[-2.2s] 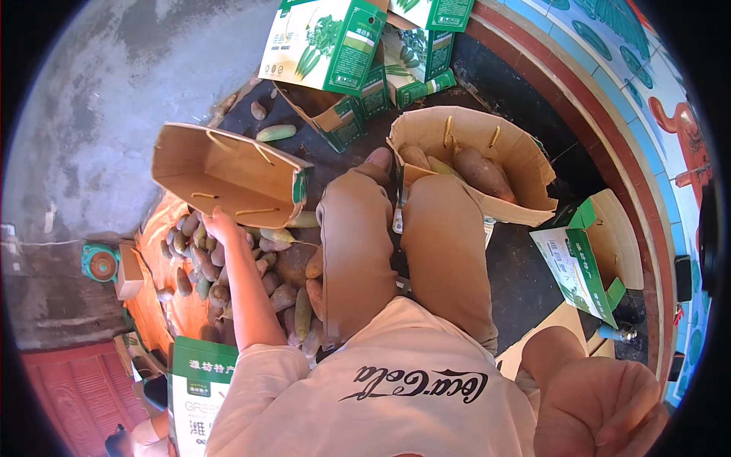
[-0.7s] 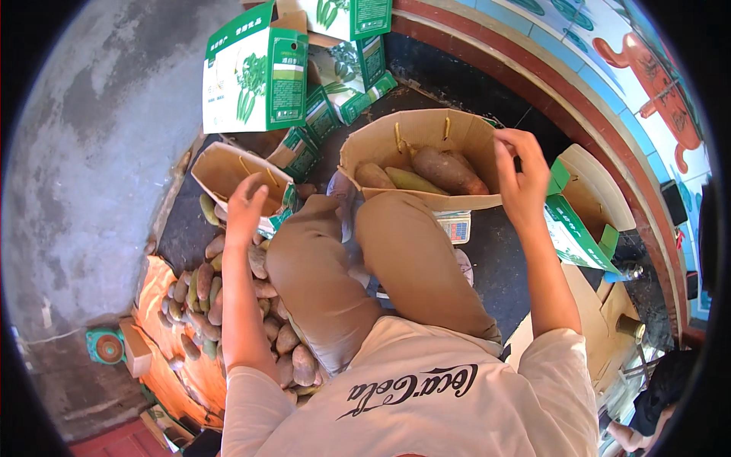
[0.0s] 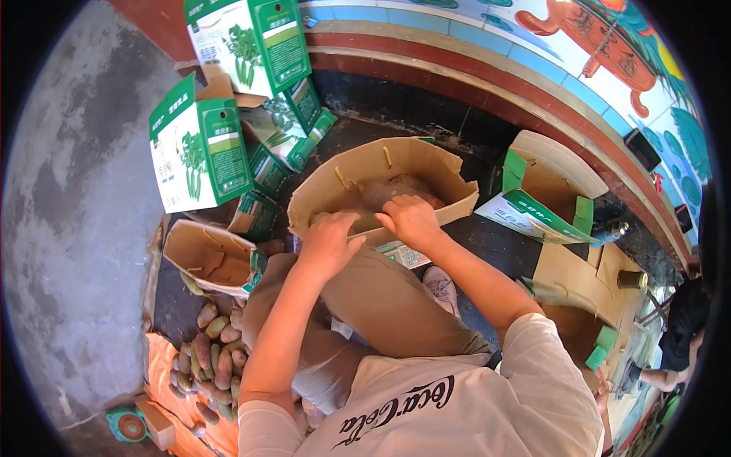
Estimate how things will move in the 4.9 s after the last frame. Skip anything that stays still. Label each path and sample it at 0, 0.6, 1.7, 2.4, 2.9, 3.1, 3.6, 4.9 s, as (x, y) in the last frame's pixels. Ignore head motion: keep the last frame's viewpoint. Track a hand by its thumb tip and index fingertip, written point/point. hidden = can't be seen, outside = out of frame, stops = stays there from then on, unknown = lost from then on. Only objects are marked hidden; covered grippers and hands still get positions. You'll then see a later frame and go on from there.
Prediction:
large green and white carton with a torn flap: (571, 331) (571, 331) (572, 302) (649, 298) (650, 191) (580, 170) (183, 296) (188, 221)
left hand: (364, 239)/(358, 216) (376, 236)/(371, 228) (386, 223)/(378, 222) (394, 200)/(389, 194) (405, 205)/(375, 165) (410, 249)/(325, 163) (185, 304)/(165, 283) (197, 218)/(165, 216)
right hand: (382, 219)/(394, 217) (507, 240)/(514, 225) (591, 332)/(599, 341) (635, 336)/(635, 336) (691, 272)/(690, 260) (678, 230)/(671, 202) (481, 38)/(436, 14) (462, 225)/(451, 217)

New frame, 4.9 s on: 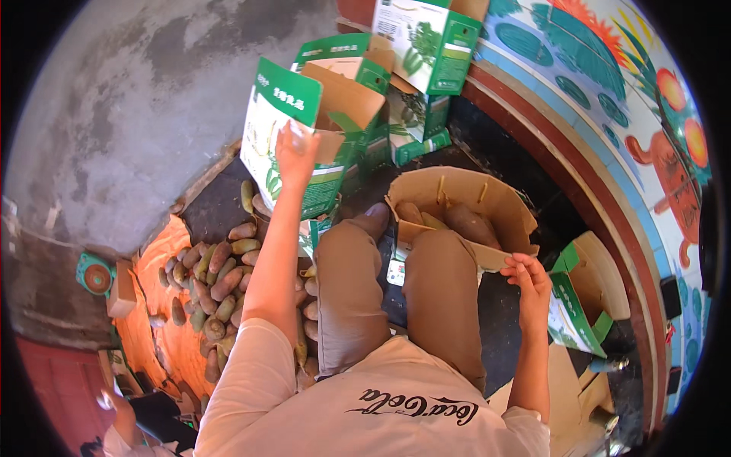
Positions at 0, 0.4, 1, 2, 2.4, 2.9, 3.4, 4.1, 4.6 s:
brown-rimmed carton filled with radishes: (459, 215) (464, 212) (459, 217) (519, 330) (524, 428) (525, 418) stops
open green and white carton with green side flaps: (585, 295) (585, 295) (585, 295) (585, 295) (585, 295) (585, 295) (576, 294) (550, 247) (449, 198)
left hand: (320, 139)/(291, 120) (380, 189)/(378, 164) (442, 252)/(445, 239) (488, 344)/(488, 343) (507, 397)/(507, 395) (499, 260)/(509, 255) (375, 184)/(380, 172) (360, 188)/(367, 182) (363, 187)/(370, 182)
right hand: (521, 263)/(515, 254) (516, 240)/(513, 234) (488, 180)/(489, 175) (554, 349)/(557, 350) outside (592, 381)/(596, 377) (575, 325)/(581, 323) (591, 263)/(593, 260) (491, 233)/(490, 229)

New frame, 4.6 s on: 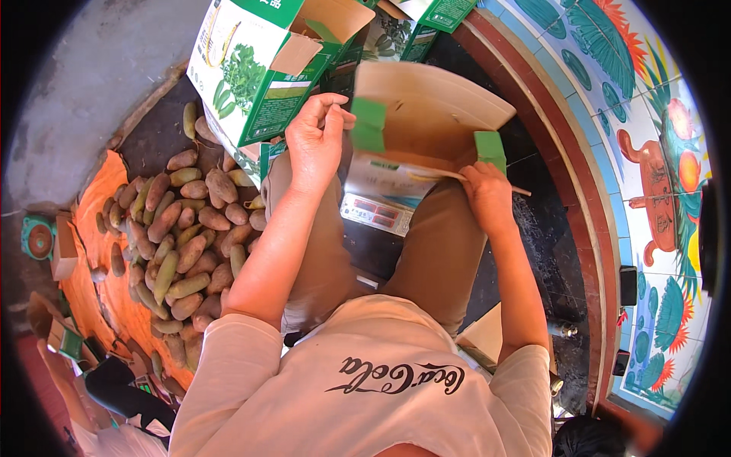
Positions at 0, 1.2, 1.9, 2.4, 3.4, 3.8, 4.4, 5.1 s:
small green and white carton with tucked-in flaps: (254, 157) (254, 157) (254, 157) (263, 151) (257, 131) (255, 137) stops
large green and white carton with a torn flap: (265, 66) (265, 66) (265, 66) (267, 64) (251, 50) stops
open green and white carton with green side flaps: (428, 135) (431, 140) (433, 137) (435, 139) (433, 140) (430, 138) (436, 146) (437, 147)
left hand: (337, 107)/(346, 102) (381, 114)/(382, 107) (268, 170)/(259, 166) (276, 164)/(249, 161) (263, 153)/(237, 146) (265, 180)/(248, 172) (272, 251)/(262, 240) (286, 256)/(275, 243)
right hand: (471, 181)/(470, 176) (450, 187)/(461, 183) (453, 187)/(457, 180) (452, 191)/(457, 186) (453, 191)/(457, 185) (454, 192)/(458, 186) (459, 201)/(463, 194) (459, 201)/(463, 190)

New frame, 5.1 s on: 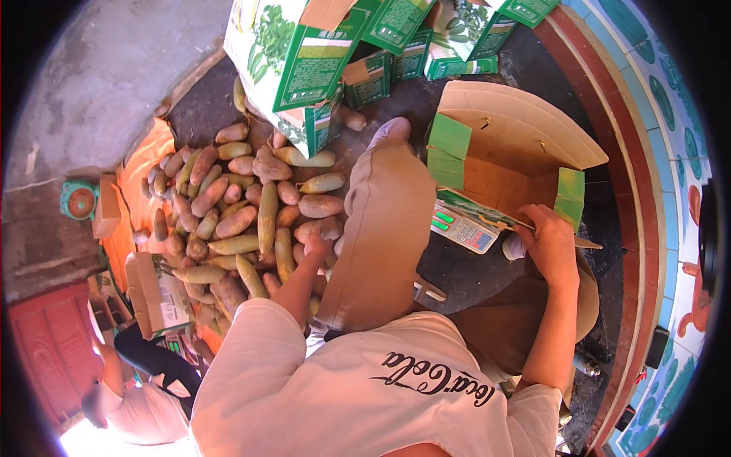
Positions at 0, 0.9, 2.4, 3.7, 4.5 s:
open green and white carton with green side flaps: (508, 162) (500, 158) (510, 162) (526, 159) (523, 158)
short brown radish: hidden hidden (290, 195) (495, 144) hidden
left hand: (332, 240)/(323, 225) (286, 229)/(274, 211) (286, 201)/(282, 195) (485, 152)/(487, 123) (483, 156)/(490, 147)
right hand: (522, 230)/(529, 218) (513, 221)/(522, 202) (511, 226)/(517, 213) (499, 210)/(497, 206) (502, 209)/(498, 208)

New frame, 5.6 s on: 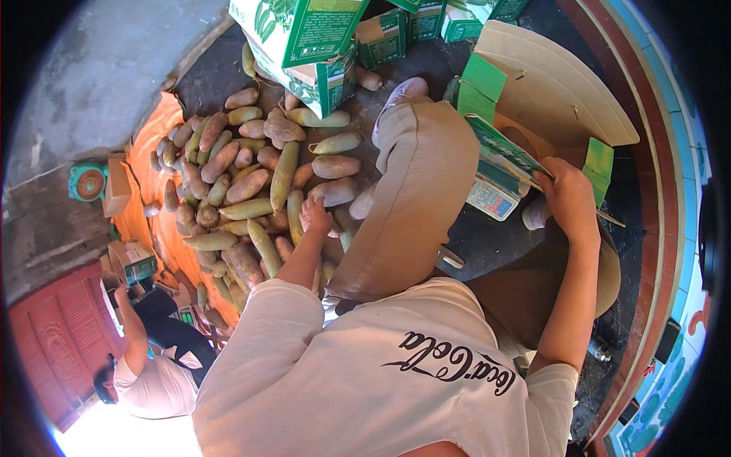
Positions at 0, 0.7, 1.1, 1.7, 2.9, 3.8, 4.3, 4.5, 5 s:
open green and white carton with green side flaps: (537, 123) (535, 117) (529, 116) (531, 114) (547, 121) (549, 120) (551, 115) stops
oblong reddish-brown radish: hidden (319, 220) (318, 219) (317, 218) (296, 133) (487, 115) stops
left hand: (332, 217)/(325, 198) (358, 215)/(354, 197) (347, 244)/(349, 228) (335, 233)/(343, 218) (299, 151)/(282, 134) (521, 122)/(523, 112) (345, 115)/(348, 111) (343, 171)/(343, 165) (373, 212)/(372, 203)
right hand: (542, 176)/(546, 175) (544, 176)/(549, 173) (547, 174)/(554, 175) (547, 175)/(556, 175) (531, 174)/(535, 170) (526, 171)/(525, 168) (527, 169)/(528, 167) (530, 170)/(532, 169) (534, 172)/(537, 170)

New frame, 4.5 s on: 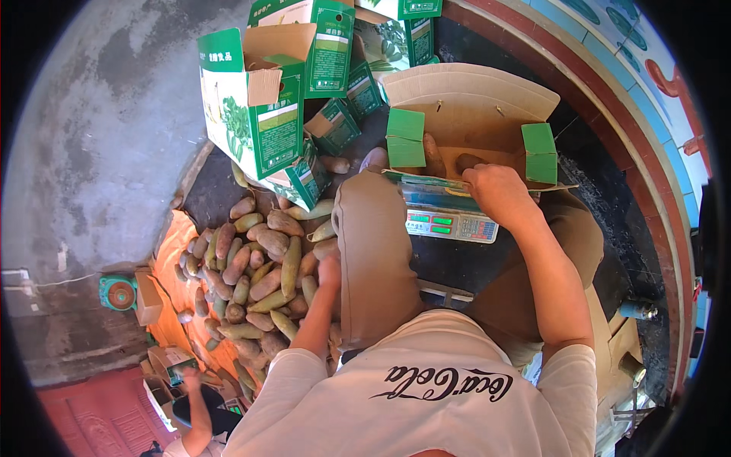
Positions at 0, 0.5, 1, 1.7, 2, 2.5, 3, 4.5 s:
green radish: (342, 300) (342, 300) (342, 300) (342, 300) (337, 310) (333, 296) (327, 271) hidden
left hand: (339, 251)/(339, 245) (380, 279)/(378, 272) (368, 307)/(367, 298) (350, 306)/(349, 298) (343, 307)/(341, 301) (344, 324)/(334, 312) (317, 273)/(297, 273) (331, 231)/(327, 225)

